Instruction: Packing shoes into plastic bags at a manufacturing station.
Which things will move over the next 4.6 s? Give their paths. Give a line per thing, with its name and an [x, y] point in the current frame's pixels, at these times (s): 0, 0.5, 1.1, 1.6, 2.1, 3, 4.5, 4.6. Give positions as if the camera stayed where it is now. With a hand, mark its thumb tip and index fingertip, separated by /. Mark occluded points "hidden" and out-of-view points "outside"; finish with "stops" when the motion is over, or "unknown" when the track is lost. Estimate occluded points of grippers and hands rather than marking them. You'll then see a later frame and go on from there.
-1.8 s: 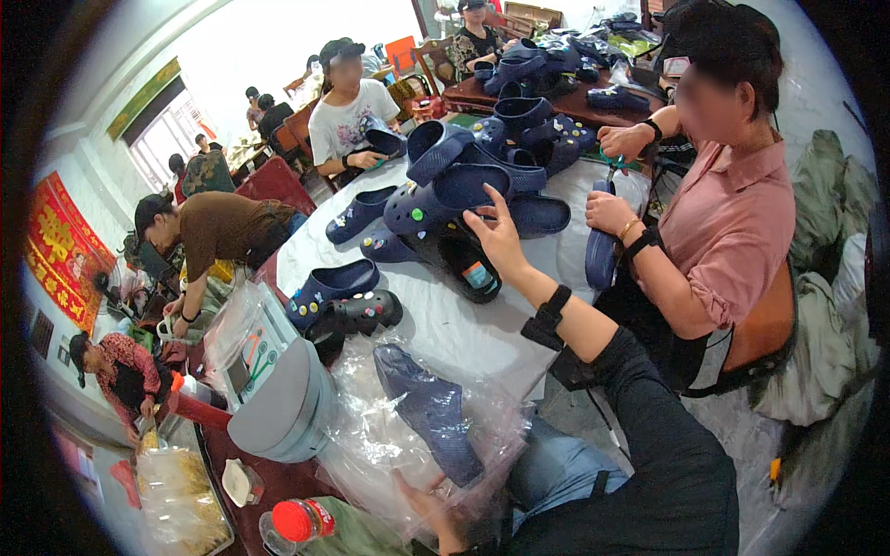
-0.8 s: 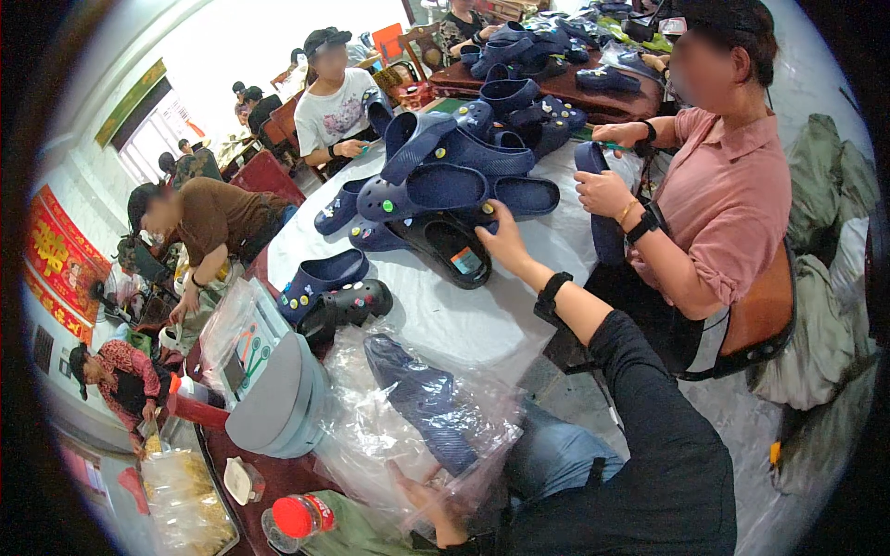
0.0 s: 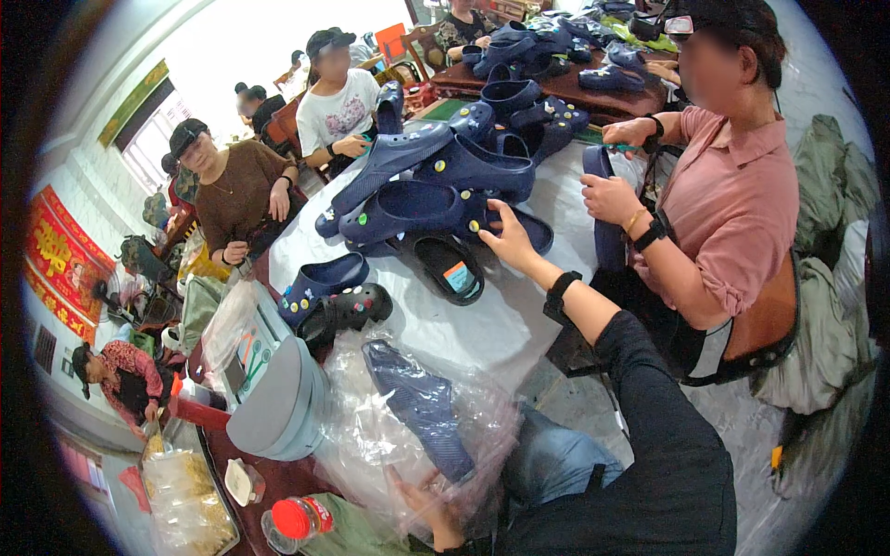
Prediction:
navy clog with charms: [417, 407] [417, 406] [431, 397] [428, 398] [433, 385] [422, 399] [388, 407] [386, 404]
clear plastic bag: [428, 417] [424, 413] [433, 408] [423, 411] [432, 397] [441, 411] [430, 420] [429, 420]
navy clog with charms: [487, 167] [487, 159] [453, 183] [438, 204] [548, 498] [544, 478] [429, 467] [426, 467]
navy clog with yellow charms: [503, 225] [497, 245] stops
left hand: [402, 481]/[387, 470] [392, 483]/[387, 469] [405, 479]/[396, 463] [426, 466]/[402, 457] [457, 448]/[450, 435] [464, 473]/[422, 454] [431, 479]/[407, 462] [427, 478]/[405, 460]
right hand: [481, 232]/[488, 201] [515, 181]/[524, 170] [509, 174]/[502, 183] [521, 204]/[518, 198] [648, 369]/[618, 370] [659, 429]/[642, 411] [524, 492]/[519, 453] [523, 491]/[517, 453]

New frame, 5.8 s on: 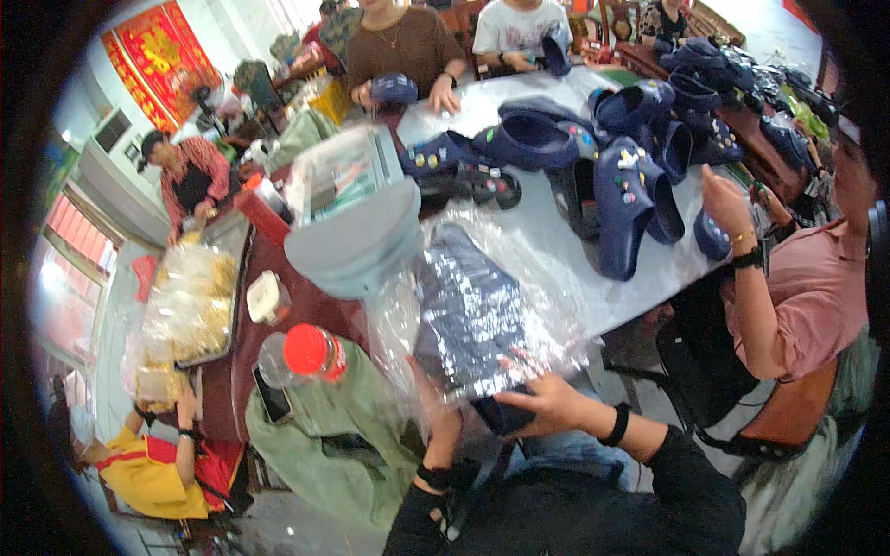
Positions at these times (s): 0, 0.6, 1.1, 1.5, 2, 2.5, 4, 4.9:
navy clog with charms: [445, 306] [434, 305] [454, 322] [505, 303] [363, 445] [344, 476] hidden hidden
clear plastic bag: [480, 313] [477, 321] [480, 325] [520, 294] [383, 438] [351, 472] hidden hidden
navy clog with charms: [484, 341] [487, 330] [493, 323] [536, 294] [410, 433] [372, 475] hidden hidden
green woven sack: [334, 442] [334, 442] [334, 442] [334, 442] [378, 497] [329, 457] [334, 426] [334, 426]
left hand: [457, 379]/[405, 353] [483, 385]/[444, 360] [473, 388]/[452, 358] [387, 445]/[379, 430] [344, 511]/[331, 503] [309, 547]/[299, 542] [423, 399]/[417, 382] [481, 391]/[470, 365]
right hand: [511, 436]/[496, 394] [515, 409]/[504, 371] [544, 382]/[533, 362] [585, 350]/[632, 302] [475, 469]/[473, 403] [391, 494]/[375, 452] [496, 365]/[491, 340] [639, 243]/[664, 224]

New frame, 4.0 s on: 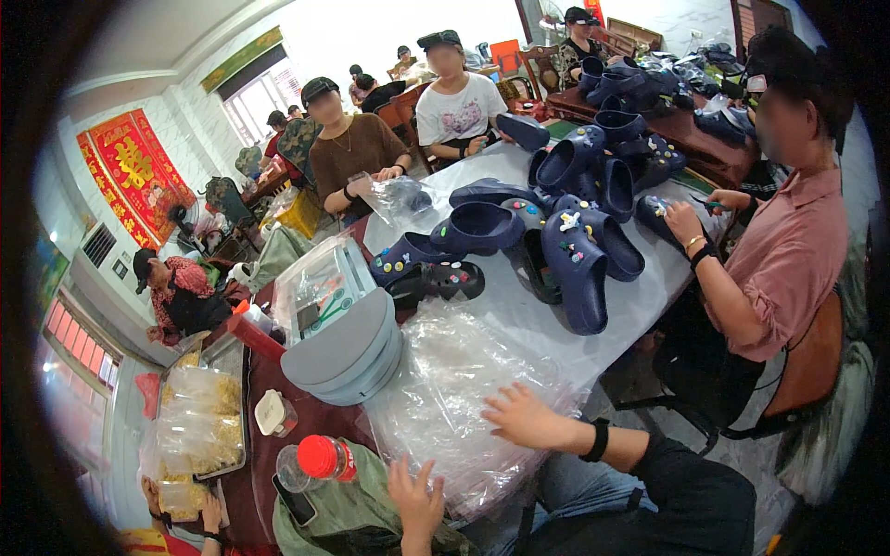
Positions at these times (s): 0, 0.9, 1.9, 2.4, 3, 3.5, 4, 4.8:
navy clog with white charm: [574, 271] [574, 271] [559, 283] [567, 273] [594, 260] [523, 344] [517, 340] [513, 345]
navy clog with yellow charms: [612, 243] [612, 243] [612, 243] [597, 236] [602, 225] [524, 307] [520, 299] [516, 294]
left hand: [434, 480]/[425, 466] [489, 463]/[472, 441] [488, 463]/[469, 441] [489, 462]/[471, 442] [492, 451]/[473, 432] [501, 444]/[483, 424] stops
right hand: [495, 436]/[484, 415] [598, 289]/[617, 263] [586, 280]/[586, 270] [594, 262]/[591, 248] [616, 253]/[608, 243] [544, 325]/[535, 313] [540, 322]/[528, 306] [534, 325]/[523, 303]

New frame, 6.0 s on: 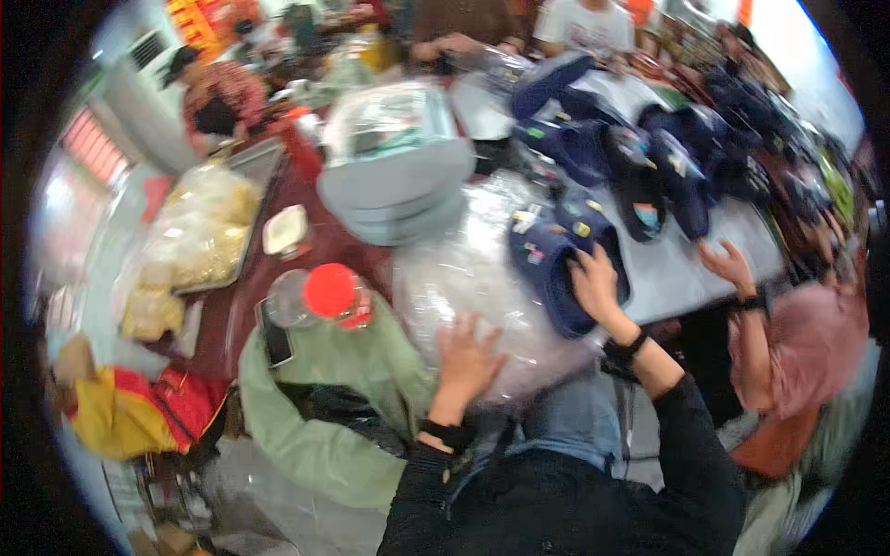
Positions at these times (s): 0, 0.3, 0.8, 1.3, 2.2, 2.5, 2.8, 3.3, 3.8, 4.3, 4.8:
navy clog with white charm: [548, 271] [552, 276] [588, 254] [583, 265] [574, 400] [580, 411] [583, 390] [581, 394] [588, 401] [585, 402] [567, 361]
navy clog with yellow charms: [594, 239] [601, 247] [634, 239] [643, 233] stops
clear plastic bag: hidden hidden hidden [508, 297] [515, 289] [523, 277] [513, 275] [519, 276] [524, 279] [515, 290] [534, 284]
right hand: [574, 265]/[577, 252] [575, 275]/[580, 259] [618, 259]/[618, 249] [613, 304]/[598, 267] [612, 424]/[591, 396] [617, 426]/[598, 410] [617, 408]/[600, 397] [611, 408]/[594, 398] [622, 412]/[603, 396] [627, 419]/[604, 396] [592, 401]/[596, 346]

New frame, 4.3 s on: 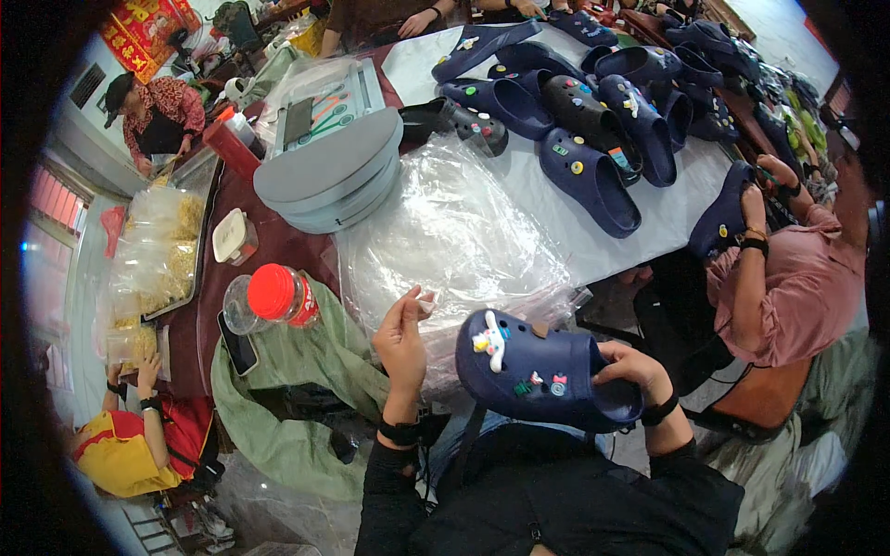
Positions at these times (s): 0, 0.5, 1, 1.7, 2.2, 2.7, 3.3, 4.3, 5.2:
navy clog with white charm: [547, 371] [516, 333] [517, 292] [472, 255] [437, 248] [446, 244] [421, 279] [405, 262] [400, 271]
navy clog with yellow charms: [588, 181] [588, 181] [588, 181] [588, 181] [588, 181] [588, 181] [588, 181] [588, 181] [552, 196]
clear plastic bag: [452, 264] [467, 256] [470, 257] [481, 247] [460, 250] [467, 255] [454, 274] [458, 265] [448, 267]
left hand: [411, 301]/[417, 289] [464, 336]/[470, 313] [535, 372]/[549, 360] [467, 329]/[452, 299] [447, 333]/[422, 305] [473, 340]/[477, 312] [411, 297]/[386, 278] [497, 347]/[448, 300] [462, 341]/[450, 312]
right hand: [594, 386]/[567, 363] [550, 372]/[546, 313] [549, 334]/[552, 282] [481, 309]/[500, 268] [465, 334]/[473, 269] [480, 313]/[491, 274] [480, 339]/[480, 285] [470, 348]/[455, 306] [567, 251]/[588, 217]

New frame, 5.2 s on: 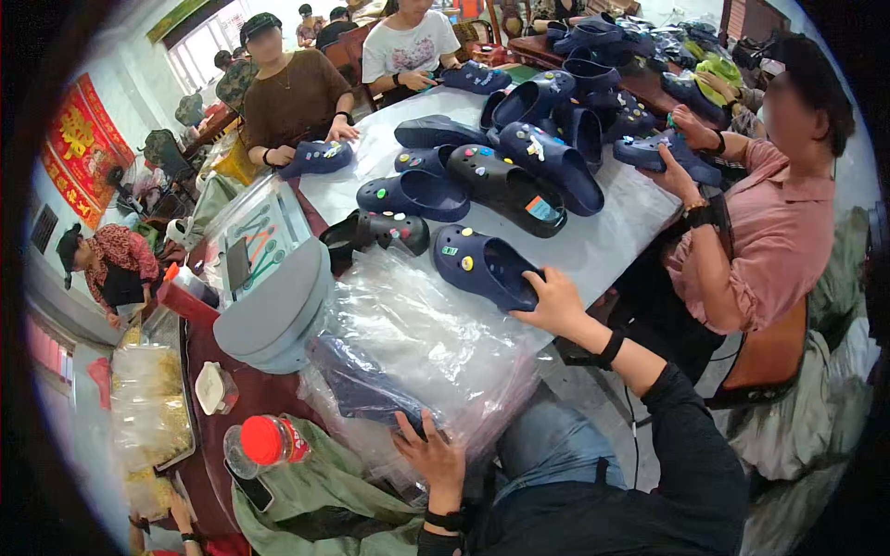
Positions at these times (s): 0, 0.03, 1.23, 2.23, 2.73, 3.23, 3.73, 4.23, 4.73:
clear plastic bag: [410, 368] [411, 367] [414, 359] [416, 359] [408, 372] [404, 375] [386, 369] [402, 367] [406, 363]
navy clog with white charm: [551, 167] [551, 167] [549, 162] [560, 193] [596, 301] [565, 446] [432, 409] [393, 349] [396, 355]
left hand: [448, 428]/[425, 409] [447, 428]/[424, 410] [444, 424]/[423, 407] [443, 422]/[424, 403] [454, 426]/[416, 411] [452, 433]/[416, 414] [458, 441]/[419, 423] [486, 436]/[485, 406] [495, 436]/[494, 407]
right hand: [518, 313]/[528, 272] [516, 312]/[527, 272] [546, 215]/[551, 197] [582, 217]/[578, 210] [652, 295]/[637, 270] [629, 422]/[618, 412] [488, 427]/[470, 410] [432, 373]/[418, 342] [447, 418]/[430, 386]

